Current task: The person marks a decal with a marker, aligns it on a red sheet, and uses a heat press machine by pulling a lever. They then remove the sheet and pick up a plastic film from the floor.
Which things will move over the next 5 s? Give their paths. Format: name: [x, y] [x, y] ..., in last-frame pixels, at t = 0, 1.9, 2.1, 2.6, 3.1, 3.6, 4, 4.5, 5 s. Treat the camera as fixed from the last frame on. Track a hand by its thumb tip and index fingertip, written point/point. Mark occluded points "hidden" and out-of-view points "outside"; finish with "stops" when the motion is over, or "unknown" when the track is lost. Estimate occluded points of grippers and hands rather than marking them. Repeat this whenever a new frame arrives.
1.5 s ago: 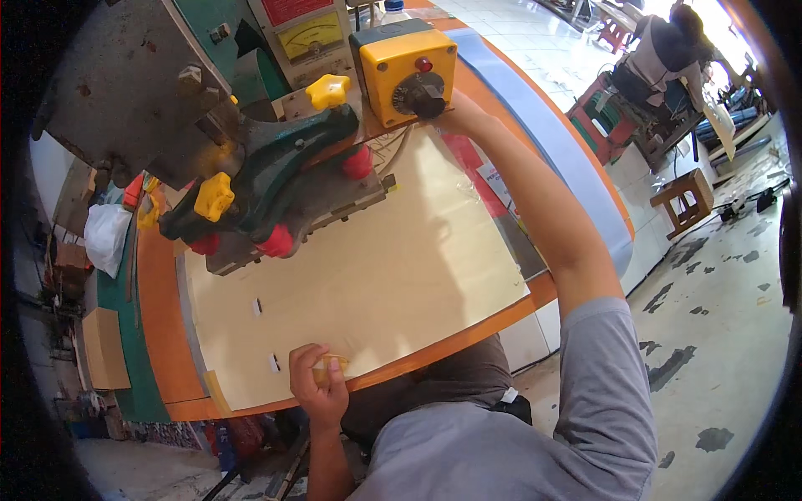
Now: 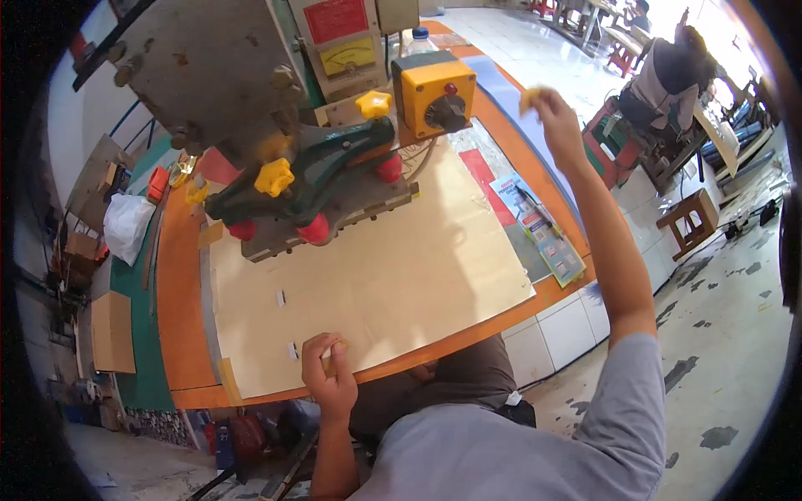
left hand: [336, 342]/[334, 336] [210, 238]/[208, 229] [214, 230]/[213, 221] [219, 229]/[215, 211] [217, 229]/[215, 215] [218, 235]/[222, 224] [218, 238]/[218, 227] [211, 246]/[210, 233] [214, 242]/[210, 245]
right hand: [533, 97]/[527, 96] [368, 346]/[355, 338] [378, 333]/[368, 326] [379, 336]/[369, 328] [377, 338]/[367, 328] [376, 338]/[366, 328] [374, 335]/[364, 329] [367, 340]/[354, 323] [367, 339]/[353, 321]

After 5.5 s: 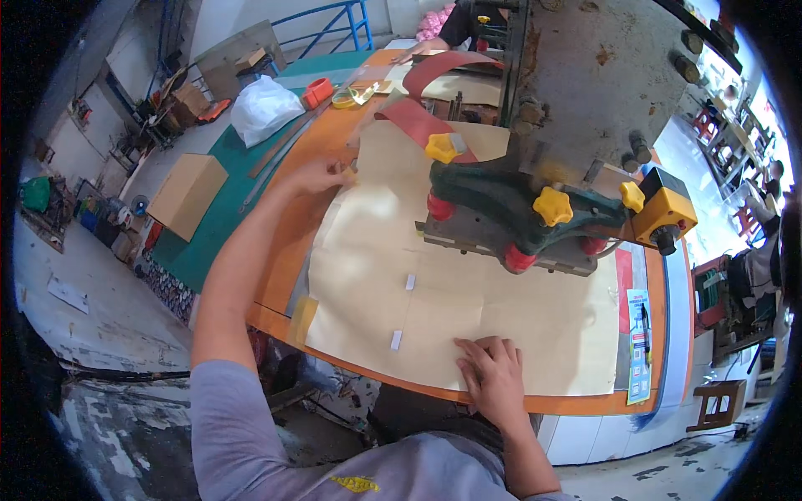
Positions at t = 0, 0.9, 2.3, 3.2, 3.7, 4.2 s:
short piece of tan tape: [348, 178] [341, 158] hidden hidden hidden hidden
left hand: [347, 175]/[333, 177] [344, 149]/[341, 158] [291, 307]/[287, 302] [290, 318]/[290, 309] [318, 301]/[309, 298] [316, 296]/[308, 298]
right hand: [463, 362]/[461, 339] [463, 361]/[460, 337] [476, 358]/[473, 337] [482, 354]/[476, 340] [476, 359]/[473, 343] [474, 363]/[471, 344]

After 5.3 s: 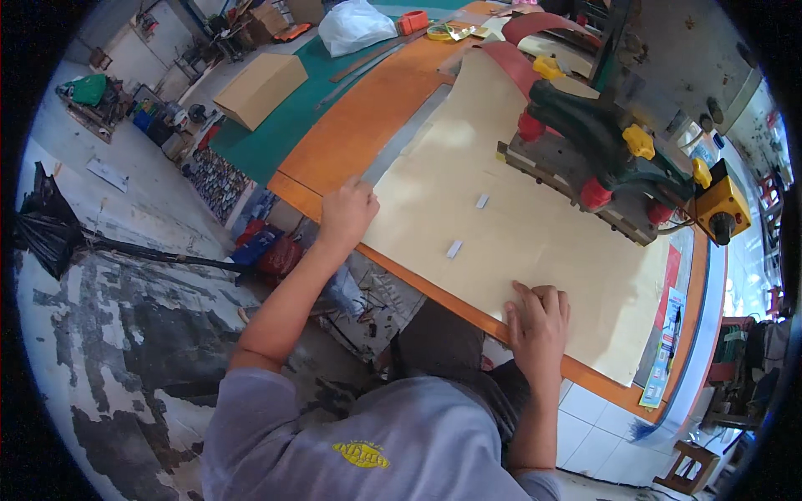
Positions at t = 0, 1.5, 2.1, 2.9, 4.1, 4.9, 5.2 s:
long strip of tan tape: [354, 206] [354, 206] [353, 208] [391, 207] [352, 213] [363, 199] [367, 198]
left hand: [373, 193]/[366, 192] [321, 186]/[326, 191] [353, 231]/[340, 253] [348, 253]/[356, 261] [352, 226]/[344, 209] [361, 208]/[365, 188] [374, 202]/[367, 193]
right hand: [512, 304]/[520, 282] [377, 252]/[381, 226] [376, 251]/[381, 223] [381, 250]/[386, 223] [391, 236]/[393, 229] [385, 254]/[393, 246] [385, 256]/[392, 247]

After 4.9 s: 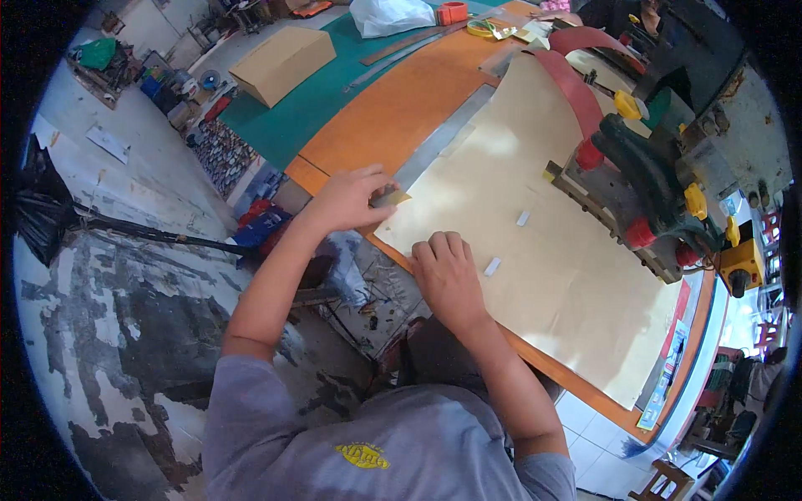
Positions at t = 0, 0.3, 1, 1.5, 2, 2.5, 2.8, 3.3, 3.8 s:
left hand: [390, 207]/[394, 185] [404, 202]/[396, 191] [403, 195]/[392, 191] [403, 195]/[393, 191] [404, 193]/[394, 189] [402, 192]/[392, 189] [398, 187]/[388, 186] [400, 189]/[388, 185] [375, 187]/[372, 192]

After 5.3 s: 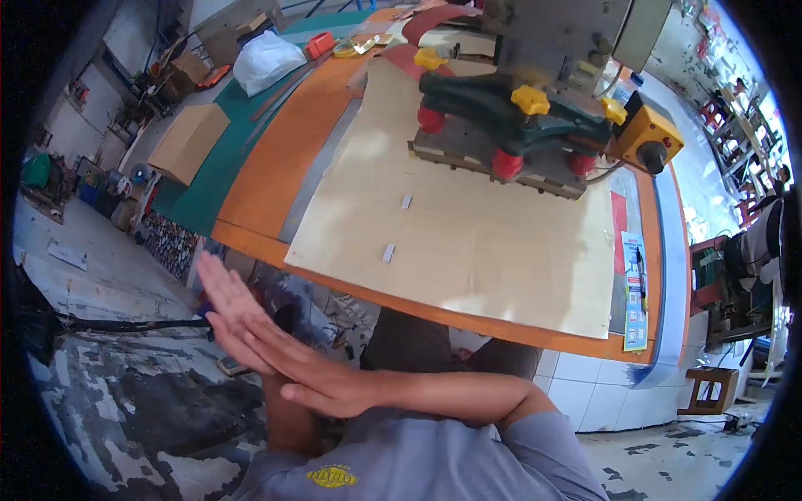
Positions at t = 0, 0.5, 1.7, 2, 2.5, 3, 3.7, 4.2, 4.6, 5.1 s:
large cream sheet: [461, 203] [461, 203] [388, 212] [340, 215] [217, 166] [216, 160] [225, 163] stops
red rectangular sheet: [619, 225] [619, 225] [619, 225] [619, 225] [619, 225] [619, 225] [619, 225] [619, 225] [619, 225] [514, 208]
blue card package with craft knife: [635, 291] [635, 291] [635, 291] [635, 291] [635, 291] [635, 291] [635, 291] [631, 277] [648, 277] [652, 272]
left hand: [221, 320]/[215, 265] [242, 253]/[223, 245] [217, 186]/[226, 181] [179, 190]/[186, 184] [82, 166]/[86, 156] [111, 155]/[108, 149] [341, 157]/[326, 149] [359, 160]/[338, 154] [358, 152]/[343, 154] [346, 144]/[346, 148]
right hand: [284, 370]/[251, 314] [338, 379]/[332, 367] [514, 358]/[513, 335] [454, 374]/[437, 354] [296, 336]/[265, 307] [245, 282]/[226, 257] [557, 312]/[564, 290] [622, 306]/[646, 285] [637, 290]/[648, 280] [626, 284]/[641, 270]

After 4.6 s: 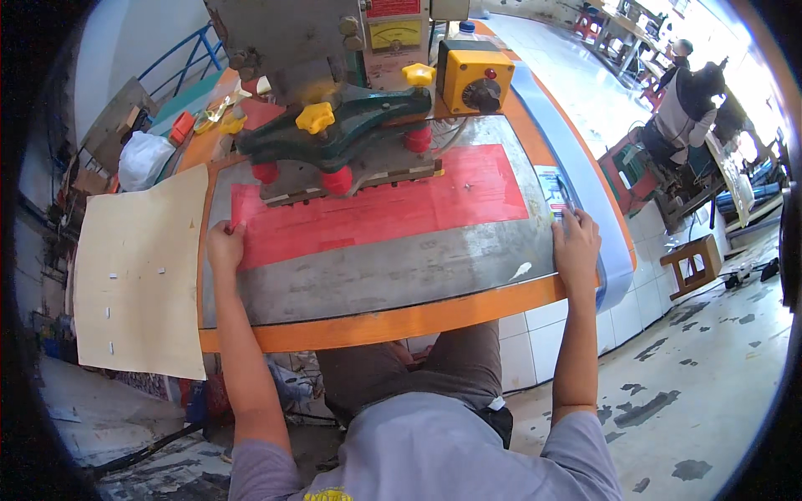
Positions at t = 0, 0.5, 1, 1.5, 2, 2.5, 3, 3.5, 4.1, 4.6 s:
red rectangular sheet: [382, 209] [374, 215] [372, 208] [385, 204] [380, 212] [381, 215] [359, 289] [205, 298] [221, 312] [221, 312]
left hand: [242, 217]/[232, 224] [225, 217]/[229, 220] [226, 200]/[232, 202] [225, 204]/[232, 207] [224, 205]/[230, 204] [219, 201]/[226, 196] [178, 272]/[180, 266] [97, 278]/[82, 275] outside outside
right hand: [555, 224]/[564, 209] [539, 224]/[550, 204] [485, 163]/[485, 142] [505, 141]/[503, 139] [517, 172]/[514, 170] [518, 166]/[516, 164] [516, 243]/[517, 237] [375, 291]/[371, 260] [491, 309]/[495, 294] [486, 307]/[489, 291]

